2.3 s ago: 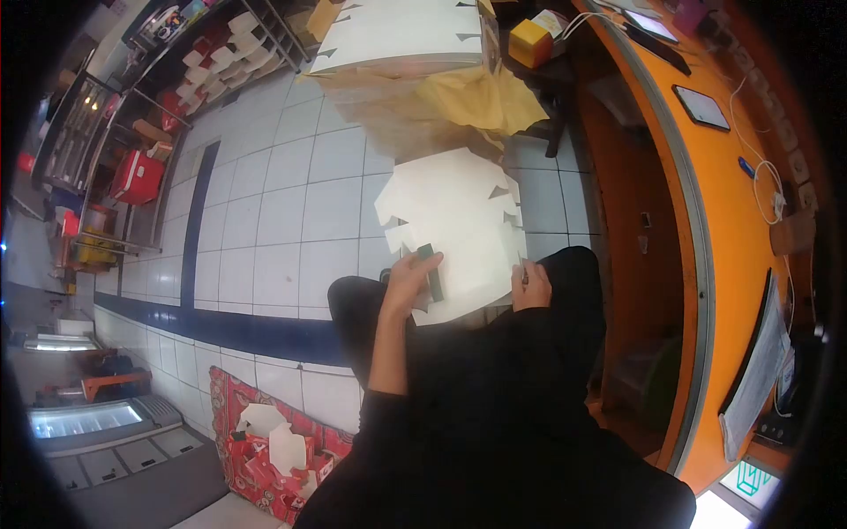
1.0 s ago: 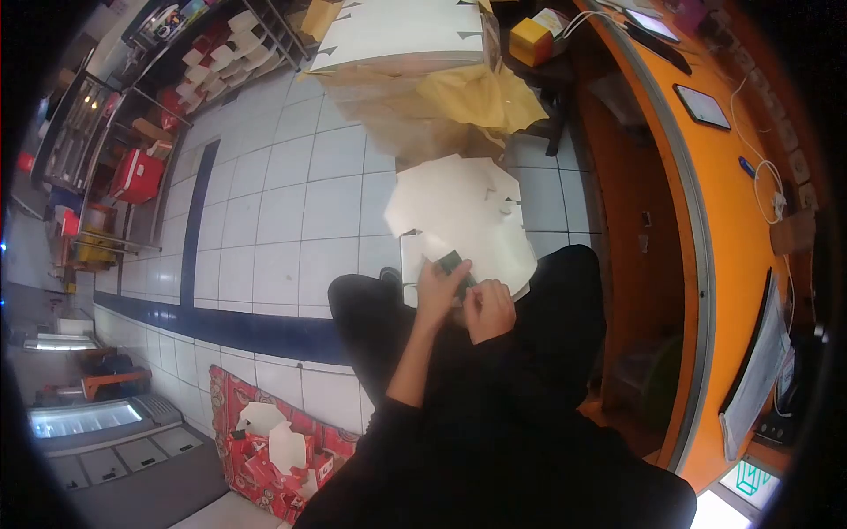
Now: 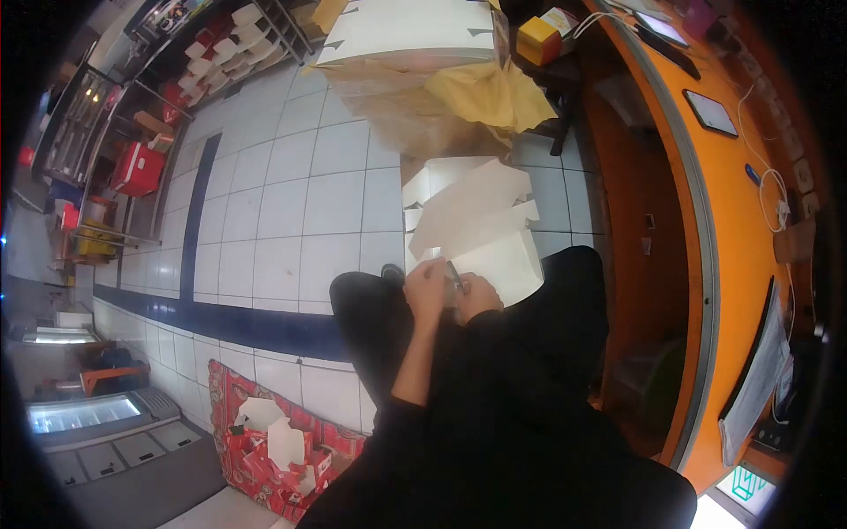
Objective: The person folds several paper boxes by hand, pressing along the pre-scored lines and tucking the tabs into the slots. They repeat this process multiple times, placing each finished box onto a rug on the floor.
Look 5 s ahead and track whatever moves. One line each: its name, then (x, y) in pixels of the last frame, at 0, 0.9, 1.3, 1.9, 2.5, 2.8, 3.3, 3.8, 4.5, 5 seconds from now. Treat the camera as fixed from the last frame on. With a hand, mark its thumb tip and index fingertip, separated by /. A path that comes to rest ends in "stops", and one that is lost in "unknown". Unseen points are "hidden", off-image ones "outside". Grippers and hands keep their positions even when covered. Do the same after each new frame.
white and red paper box: (476, 241) (471, 249) (459, 251) (454, 259) (153, 420) (201, 453) hidden hidden hidden hidden
white and red paper box: (437, 183) (437, 183) (437, 183) (437, 183) (473, 233) (465, 239) (471, 236) (471, 235) (471, 232) (466, 229)
left hand: (440, 256)/(440, 262) (435, 259)/(428, 258) (502, 263)/(496, 265) (480, 254)/(467, 256) (209, 385)/(209, 347) (366, 272)/(352, 262) (423, 265)/(407, 250) (418, 261)/(397, 248) (429, 281)/(421, 257) (449, 275)/(435, 246)
right hand: (458, 287)/(462, 275) (519, 218)/(527, 217) (507, 239)/(514, 242) (495, 263)/(506, 268) (520, 255)/(524, 258) (515, 260)/(533, 247) (516, 264)/(534, 244) (527, 249)/(533, 251) (506, 245)/(514, 238) (494, 265)/(493, 248)

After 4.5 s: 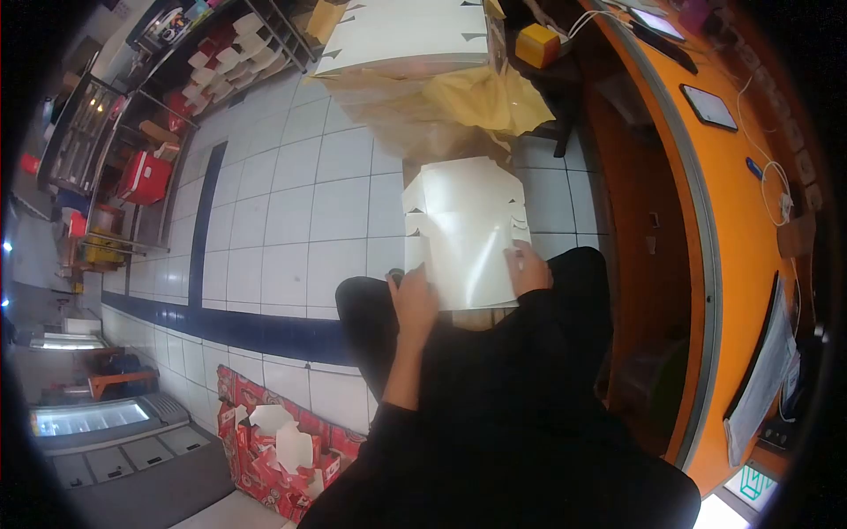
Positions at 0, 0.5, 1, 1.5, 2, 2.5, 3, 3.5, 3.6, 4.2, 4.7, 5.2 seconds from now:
white and red paper box: (466, 235) (463, 233) (466, 233) (467, 234) (469, 237) (464, 245) (450, 241) (461, 234) (473, 235) (480, 240) (489, 248) (499, 262)
left hand: (432, 285)/(424, 262) (451, 278)/(438, 250) (490, 247)/(488, 249) (499, 261)/(497, 253) (470, 254)/(470, 239) (443, 255)/(444, 259) (448, 252)/(441, 255) (466, 261)/(459, 257) (475, 268)/(464, 259) (435, 241)/(439, 248) (454, 262)/(453, 268) (450, 269)/(450, 270)
right hand: (508, 248)/(516, 241) (496, 267)/(496, 251) (521, 274)/(540, 252) (508, 277)/(511, 270) (510, 267)/(517, 263) (527, 267)/(529, 263) (464, 322)/(465, 302) (482, 293)/(490, 295) (479, 296)/(485, 295) (470, 292)/(473, 281) (468, 285)/(469, 274) (460, 281)/(458, 264)

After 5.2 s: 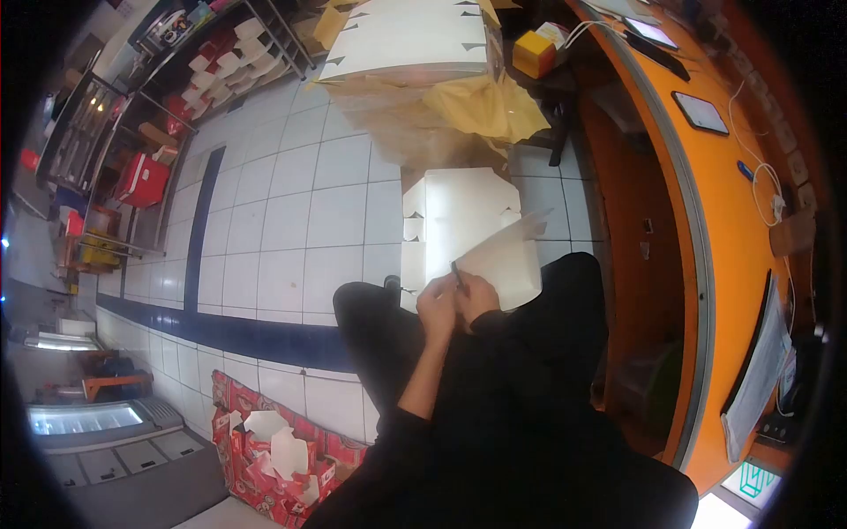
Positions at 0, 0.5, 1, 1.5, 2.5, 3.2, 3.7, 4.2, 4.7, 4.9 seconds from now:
white and red paper box: (496, 264) (465, 260) (461, 260) (452, 276) (166, 480) (237, 436) stops
white and red paper box: (453, 212) (453, 212) (453, 212) (453, 212) (459, 245) (470, 246) (478, 242) (478, 237) (467, 237) (462, 236)
left hand: (447, 273)/(447, 274) (430, 268)/(425, 268) (505, 271)/(497, 274) (487, 263)/(487, 271) (279, 315)/(281, 291) (424, 279)/(406, 268) (439, 284)/(429, 263) (468, 264)/(453, 244) (487, 250)/(492, 259) (489, 255)/(493, 262)
right hand: (457, 285)/(456, 268) (516, 238)/(529, 223) (507, 245)/(514, 250) (491, 261)/(500, 262) (518, 262)/(529, 259) (518, 270)/(530, 256) (507, 255)/(515, 252) (497, 272)/(499, 262) (521, 282)/(536, 269) (514, 280)/(521, 274)

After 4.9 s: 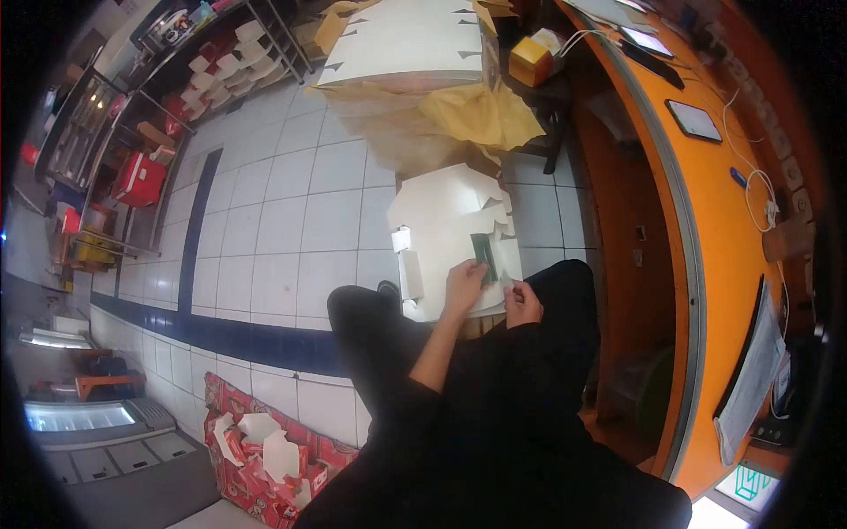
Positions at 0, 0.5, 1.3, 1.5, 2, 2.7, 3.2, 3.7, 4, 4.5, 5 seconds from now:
white and red paper box: (453, 241) (458, 247) (454, 246) (448, 250) (448, 250) (444, 244) (450, 241) (462, 246) (468, 250) (470, 258) (478, 265)
left hand: (482, 261)/(486, 268) (495, 285)/(495, 275) (424, 260)/(423, 252) (433, 268)/(426, 260) (440, 272)/(431, 266) (445, 268)/(437, 264) (455, 280)/(444, 265) (415, 252)/(419, 267) (433, 267)/(433, 275) (428, 274)/(425, 277) (439, 279)/(435, 281)
right hand: (506, 287)/(513, 281) (498, 274)/(501, 272) (517, 268)/(519, 264) (514, 268)/(516, 264) (511, 268)/(513, 261) (463, 304)/(471, 302) (467, 298)/(473, 296) (458, 303)/(461, 292) (453, 300)/(456, 288) (445, 291)/(445, 278) (442, 291)/(442, 271)

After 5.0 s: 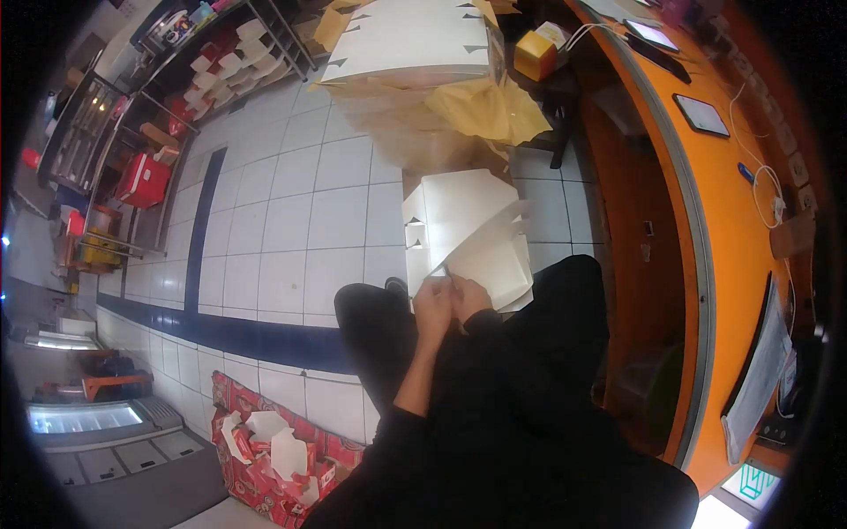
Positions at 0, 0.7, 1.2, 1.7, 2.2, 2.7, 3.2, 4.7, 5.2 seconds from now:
white and red paper box: (487, 262) (464, 260) (459, 258) (457, 278) (451, 278) (238, 438) (306, 439) stops
white and red paper box: (450, 205) (450, 205) (450, 205) (450, 205) (450, 205) (494, 231) (476, 244) (476, 247) (483, 240)
left hand: (447, 276)/(443, 278) (481, 274)/(466, 276) (502, 260)/(497, 267) (494, 263)/(495, 270) (415, 298)/(405, 298) (265, 443)/(283, 448) (419, 275)/(401, 268) (498, 256)/(492, 256) (494, 257)/(495, 254)
right hand: (451, 288)/(451, 267) (509, 232)/(516, 240) (510, 238)/(514, 242) (500, 269)/(506, 269) (530, 259)/(535, 265) (523, 264)/(539, 252) (518, 272)/(532, 259) (508, 275)/(512, 260) (517, 287)/(522, 281)

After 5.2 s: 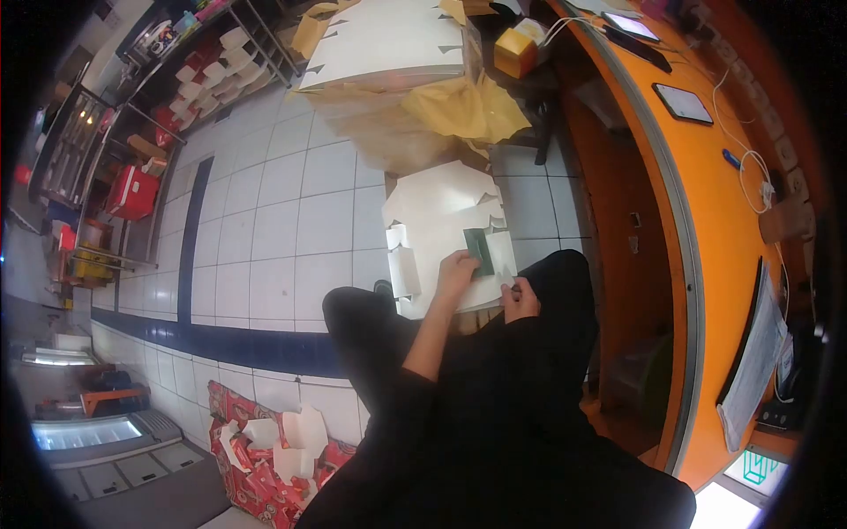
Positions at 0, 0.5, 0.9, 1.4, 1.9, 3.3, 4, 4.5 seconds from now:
white and red paper box: (447, 238) (443, 244) (449, 240) (433, 251) (421, 243) (461, 249) (455, 256) (431, 265)
left hand: (477, 256)/(479, 252) (486, 272)/(488, 263) (405, 252)/(398, 244) (427, 270)/(425, 272) (425, 262)/(420, 265) (432, 263)/(432, 265) (420, 272)/(417, 278) (485, 279)/(469, 279)
right hand: (502, 284)/(507, 278) (494, 273)/(497, 273) (505, 268)/(510, 264) (503, 270)/(507, 263) (446, 318)/(451, 308) (450, 297)/(454, 283) (437, 286)/(437, 263) (498, 243)/(504, 248)

